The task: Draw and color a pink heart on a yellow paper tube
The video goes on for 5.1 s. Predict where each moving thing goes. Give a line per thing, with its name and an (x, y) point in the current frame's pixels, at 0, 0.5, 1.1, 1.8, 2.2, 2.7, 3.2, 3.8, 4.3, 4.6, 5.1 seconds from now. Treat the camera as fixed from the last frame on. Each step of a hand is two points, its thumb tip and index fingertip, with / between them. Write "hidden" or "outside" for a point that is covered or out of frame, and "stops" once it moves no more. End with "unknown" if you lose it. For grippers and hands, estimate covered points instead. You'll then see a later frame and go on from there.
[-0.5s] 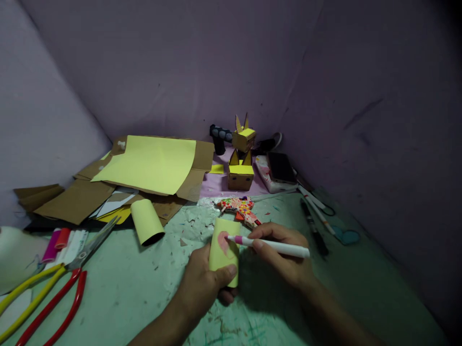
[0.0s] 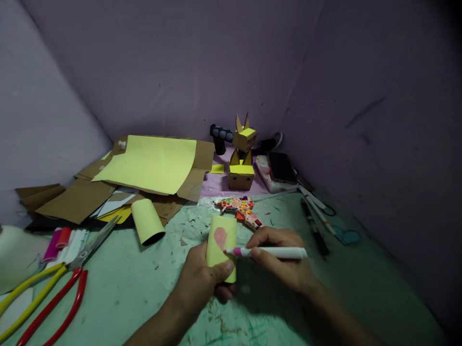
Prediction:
white marker with pink tip: (267, 253) (268, 249) (266, 250) (272, 248) (270, 249) (271, 249) (280, 232) (281, 240) (270, 245) (266, 249) (268, 250)
left hand: (239, 263)/(232, 257) (240, 261)/(231, 256) (240, 262)/(232, 256) (239, 261)/(232, 257) (240, 261)/(230, 256) (240, 261)/(231, 255) (240, 258)/(232, 248) (236, 253)/(229, 245) (233, 251)/(226, 240) (236, 256)/(229, 245) (235, 256)/(229, 248)
right hand: (253, 246)/(249, 254) (254, 243)/(249, 250) (252, 244)/(249, 252) (253, 241)/(252, 250) (254, 241)/(252, 251) (256, 241)/(255, 252) (272, 224)/(261, 233) (264, 234)/(258, 230) (255, 243)/(245, 237) (252, 246)/(239, 240) (251, 247)/(240, 246)

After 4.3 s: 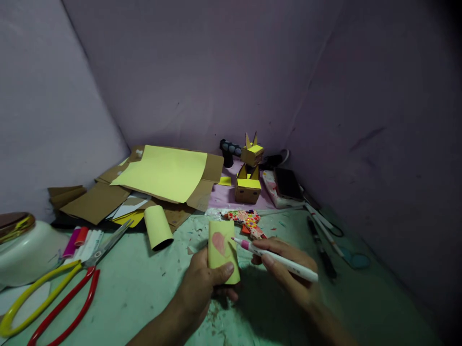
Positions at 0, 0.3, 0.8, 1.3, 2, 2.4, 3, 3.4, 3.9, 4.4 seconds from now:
white marker with pink tip: (276, 259) (272, 263) (274, 264) (274, 269) (275, 264) (275, 267) (276, 270) stops
left hand: (240, 263)/(233, 252) (243, 268)/(235, 257) (242, 268)/(235, 260) (242, 269)/(235, 262) (244, 272)/(237, 264) stops
right hand: (262, 256)/(253, 249) (259, 259)/(247, 251) (258, 260)/(247, 258) (259, 262)/(248, 262) (261, 259)/(251, 256) (260, 260)/(251, 259) (261, 263)/(251, 268) (260, 263)/(250, 268) (261, 264)/(251, 270) (258, 265)/(247, 269)

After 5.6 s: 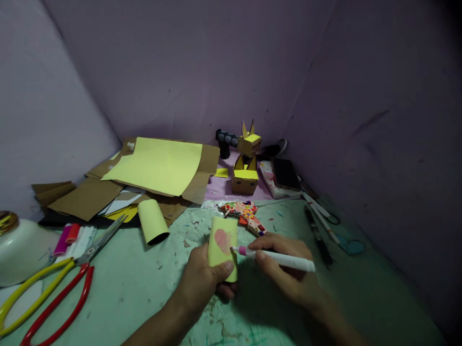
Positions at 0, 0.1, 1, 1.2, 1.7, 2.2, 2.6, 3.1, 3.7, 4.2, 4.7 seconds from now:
yellow paper tube with pink heart: (223, 248) (223, 248) (225, 249) (225, 249) (226, 249) (223, 246) (223, 247) (222, 246) (222, 246) (220, 245) (213, 239)
white marker with pink tip: (274, 258) (272, 260) (279, 253) (282, 248) (284, 242) (284, 240) (274, 246) (274, 251) (272, 255) (272, 250) (291, 232)
left hand: (240, 264)/(233, 258) (240, 263)/(233, 257) (242, 262)/(234, 253) (242, 261)/(235, 252) (243, 262)/(237, 253) (239, 258)/(232, 250) (238, 257)/(233, 247) (235, 256)/(230, 249) (238, 259)/(231, 251) (238, 256)/(231, 248) (231, 246)/(222, 245)
right hand: (259, 250)/(249, 254) (260, 250)/(250, 255) (266, 245)/(256, 249) (266, 241)/(257, 245) (271, 236)/(259, 239) (269, 230)/(263, 233) (257, 243)/(249, 240) (256, 244)/(248, 244) (254, 246)/(247, 250) (254, 245)/(247, 245) (269, 220)/(262, 212)

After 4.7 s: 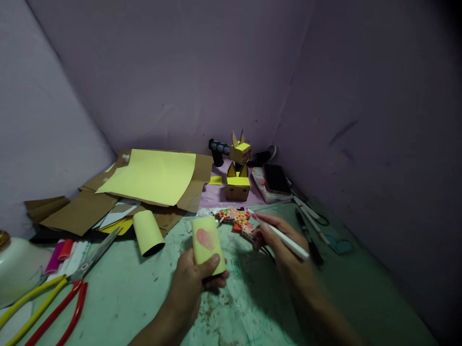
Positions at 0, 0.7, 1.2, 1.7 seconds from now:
yellow paper tube with pink heart: (208, 246) (130, 220) (141, 223) (184, 232)
white marker with pink tip: (280, 235) (189, 260) (226, 255) (213, 286)
small white marker cap: hidden hidden (198, 250) (191, 272)
left hand: (225, 252)/(217, 252) (148, 223)/(147, 218) (165, 222)/(158, 220) (201, 230)/(195, 239)
right hand: (260, 225)/(253, 218) (182, 272)/(183, 246) (199, 257)/(207, 246) (197, 277)/(193, 278)

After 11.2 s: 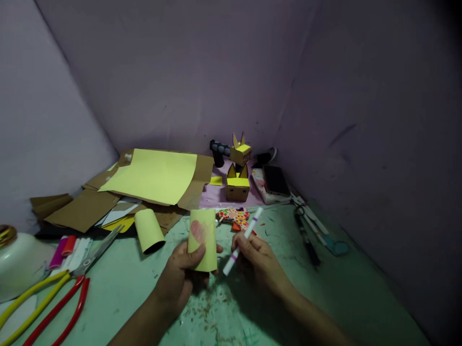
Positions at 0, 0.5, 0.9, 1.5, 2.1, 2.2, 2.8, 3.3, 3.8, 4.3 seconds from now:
yellow paper tube with pink heart: (202, 240) (211, 248) (205, 245) (209, 246) (212, 251) stops
thin white marker with purple band: (243, 240) (255, 240) (253, 250) (270, 233) (264, 249) (263, 250) (260, 247) stops
left hand: (212, 244)/(214, 245) (228, 261)/(230, 255) (217, 251)/(214, 254) (222, 252)/(218, 257) (227, 256)/(222, 254) (227, 258)/(222, 254) (227, 259)/(222, 255) stops
right hand: (238, 233)/(234, 251) (231, 237)/(232, 248) (229, 248)/(232, 251) (252, 227)/(251, 237) (242, 242)/(241, 246) (240, 243)/(239, 247) (239, 242)/(237, 245) (239, 243)/(237, 247) stops

